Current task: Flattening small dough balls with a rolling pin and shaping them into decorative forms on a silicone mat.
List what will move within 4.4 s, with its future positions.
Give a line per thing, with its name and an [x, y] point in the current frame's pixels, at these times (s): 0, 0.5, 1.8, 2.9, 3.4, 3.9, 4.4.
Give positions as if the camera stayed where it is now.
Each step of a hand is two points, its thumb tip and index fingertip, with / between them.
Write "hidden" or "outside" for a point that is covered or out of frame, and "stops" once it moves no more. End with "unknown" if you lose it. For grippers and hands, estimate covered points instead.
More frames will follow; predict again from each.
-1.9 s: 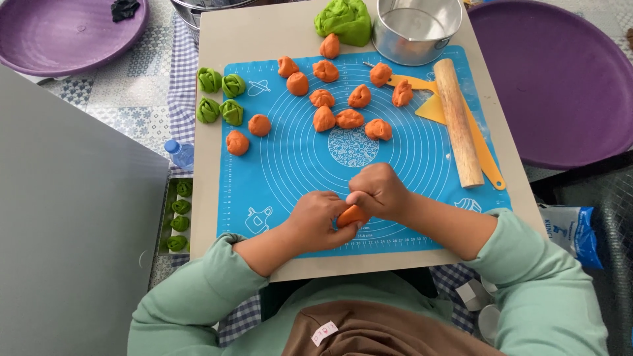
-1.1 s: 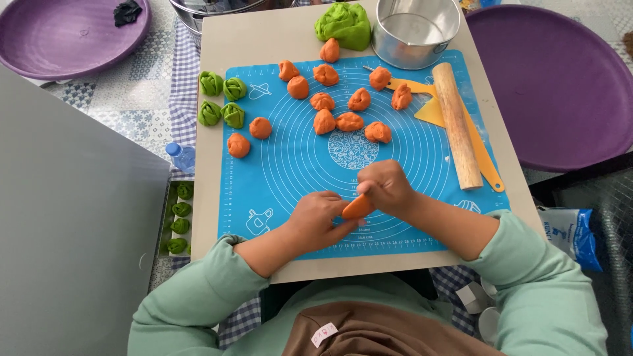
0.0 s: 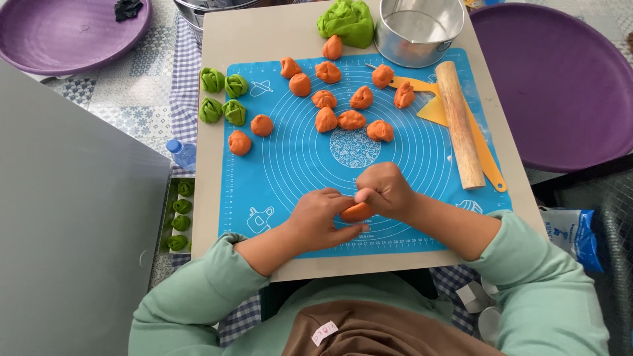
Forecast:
left hand: [364, 227]/[357, 216] [360, 223]/[347, 224] [363, 225]/[361, 208] [367, 228]/[364, 209] [363, 229]/[360, 214] [358, 224]/[353, 221] [359, 217]/[347, 223]
right hand: [352, 196]/[377, 199] [340, 202]/[367, 202] [360, 176]/[380, 194] [360, 173]/[380, 196] [355, 179]/[378, 197] [348, 191]/[371, 201] [351, 178]/[370, 195]

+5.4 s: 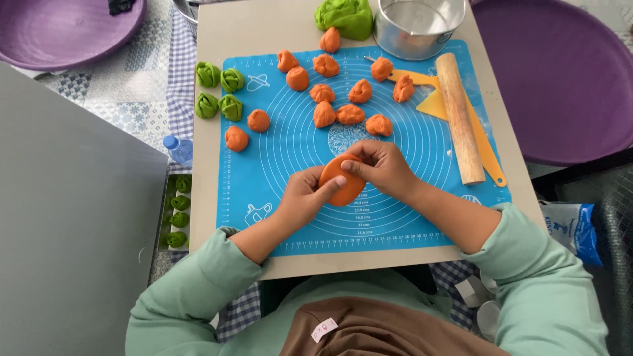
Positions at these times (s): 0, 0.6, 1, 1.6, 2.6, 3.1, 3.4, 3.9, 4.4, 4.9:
flat orange dough piece: [342, 181] [343, 193] [346, 186] [344, 176] [342, 171] [342, 177] [345, 168] [347, 170] [337, 191] [342, 208]
left hand: [343, 181]/[342, 185] [340, 178]/[345, 184] [347, 180]/[348, 172] [337, 170]/[338, 162] [337, 172]/[340, 163] [337, 176]/[338, 147] [336, 176]/[337, 146] [335, 195]/[336, 140] [353, 204]/[349, 151] [350, 207]/[354, 168]
right hand: [339, 161]/[339, 159] [340, 173]/[340, 168] [350, 165]/[348, 164] [343, 167]/[342, 153] [340, 166]/[340, 151] [343, 163]/[341, 151] [350, 155]/[347, 143] [351, 155]/[347, 144] [339, 179]/[336, 167] [341, 199]/[336, 186]

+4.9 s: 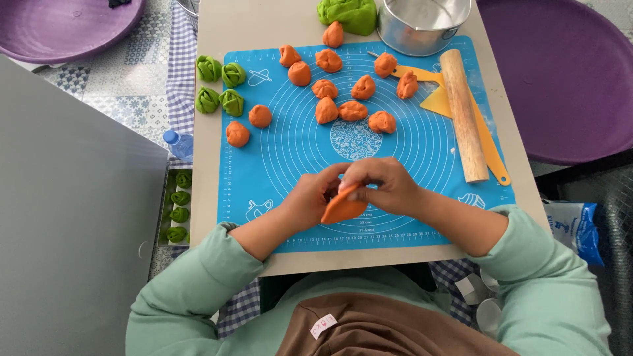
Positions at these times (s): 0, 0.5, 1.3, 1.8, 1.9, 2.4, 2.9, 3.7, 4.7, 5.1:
flat orange dough piece: [343, 205] [338, 206] [331, 193] [330, 189] [329, 188] [333, 196] [334, 198] [332, 198] [343, 211] [344, 208]
left hand: [352, 204]/[356, 164] [354, 217]/[362, 187] [353, 213]/[360, 185] [351, 213]/[359, 186] [351, 212]/[359, 185] [353, 214]/[359, 187] [352, 214]/[358, 189] [353, 212]/[359, 189] [360, 219]/[365, 196] [360, 219]/[364, 197]
right hand: [342, 195]/[338, 182] [335, 191]/[333, 181] [339, 227]/[325, 195] [346, 236]/[324, 195] [345, 237]/[322, 193] [342, 241]/[321, 198] [343, 240]/[325, 199] [337, 239]/[320, 198] [327, 204]/[326, 185] [329, 201]/[326, 179]

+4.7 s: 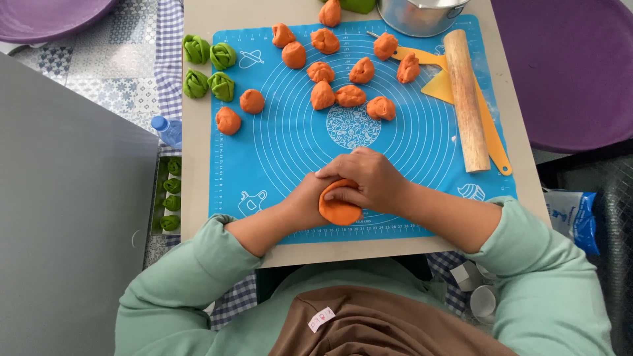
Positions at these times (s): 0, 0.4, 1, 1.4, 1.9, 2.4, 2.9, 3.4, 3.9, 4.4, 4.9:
flat orange dough piece: [339, 203] [340, 200] [338, 190] [337, 188] [333, 179] [334, 168] [333, 168] [325, 164] [330, 171] stops
left hand: [357, 210]/[362, 187] [356, 210]/[361, 188] [353, 201]/[353, 172] [354, 196]/[352, 164] [346, 188]/[343, 152] [343, 189]/[337, 142] [351, 189]/[338, 139] [340, 170]/[337, 145] [358, 194]/[352, 155] [346, 186]/[349, 161] [345, 188]/[345, 151]
right hand: [322, 196]/[321, 176] [324, 192]/[322, 170] [328, 175]/[329, 159] [336, 168]/[327, 161] [331, 160]/[357, 175] [332, 156]/[342, 161] [338, 159]/[338, 145] [338, 195]/[334, 147] [332, 176]/[336, 165] [335, 167]/[340, 162] [333, 171]/[335, 161]

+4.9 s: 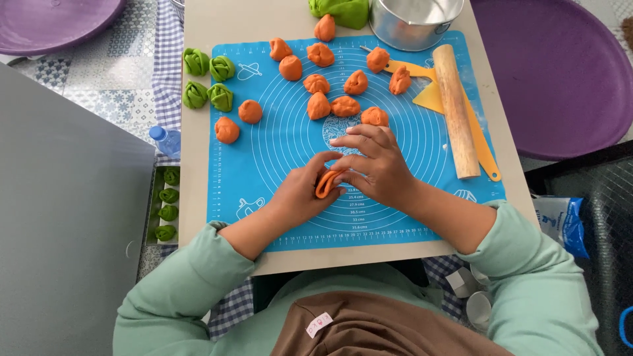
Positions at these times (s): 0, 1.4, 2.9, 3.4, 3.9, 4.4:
flat orange dough piece: [328, 182] [324, 171] [327, 165] [325, 159] [327, 161] [335, 166]
left hand: [342, 194]/[342, 158] [321, 178]/[336, 161] [327, 160]/[328, 156] [323, 153]/[324, 147] [329, 159]/[335, 145] [334, 169]/[341, 152]

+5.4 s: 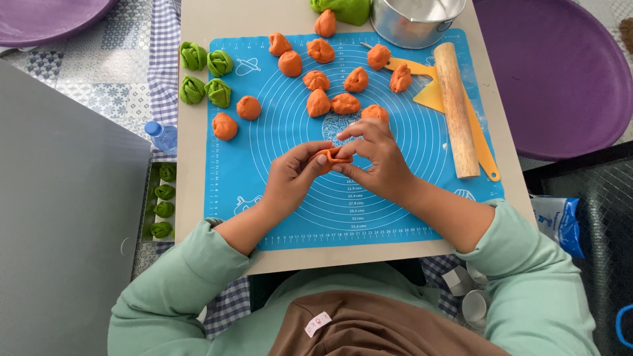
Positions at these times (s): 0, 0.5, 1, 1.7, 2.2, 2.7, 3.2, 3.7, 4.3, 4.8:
left hand: [326, 155]/[332, 142] [319, 147]/[324, 142] [330, 157]/[336, 149] [334, 162]/[336, 149] [326, 156]/[328, 143] [344, 180]/[340, 150] [326, 161]/[328, 143] [342, 183]/[339, 153] [332, 167]/[335, 144] [336, 176]/[337, 153]
right hand: [332, 167]/[338, 158] [333, 165]/[336, 156] [331, 171]/[335, 165] [332, 168]/[343, 162] [334, 172]/[338, 164] [336, 173]/[347, 163] [339, 170]/[341, 162] [339, 177]/[349, 165] [341, 174]/[343, 170] [343, 175]/[349, 158]

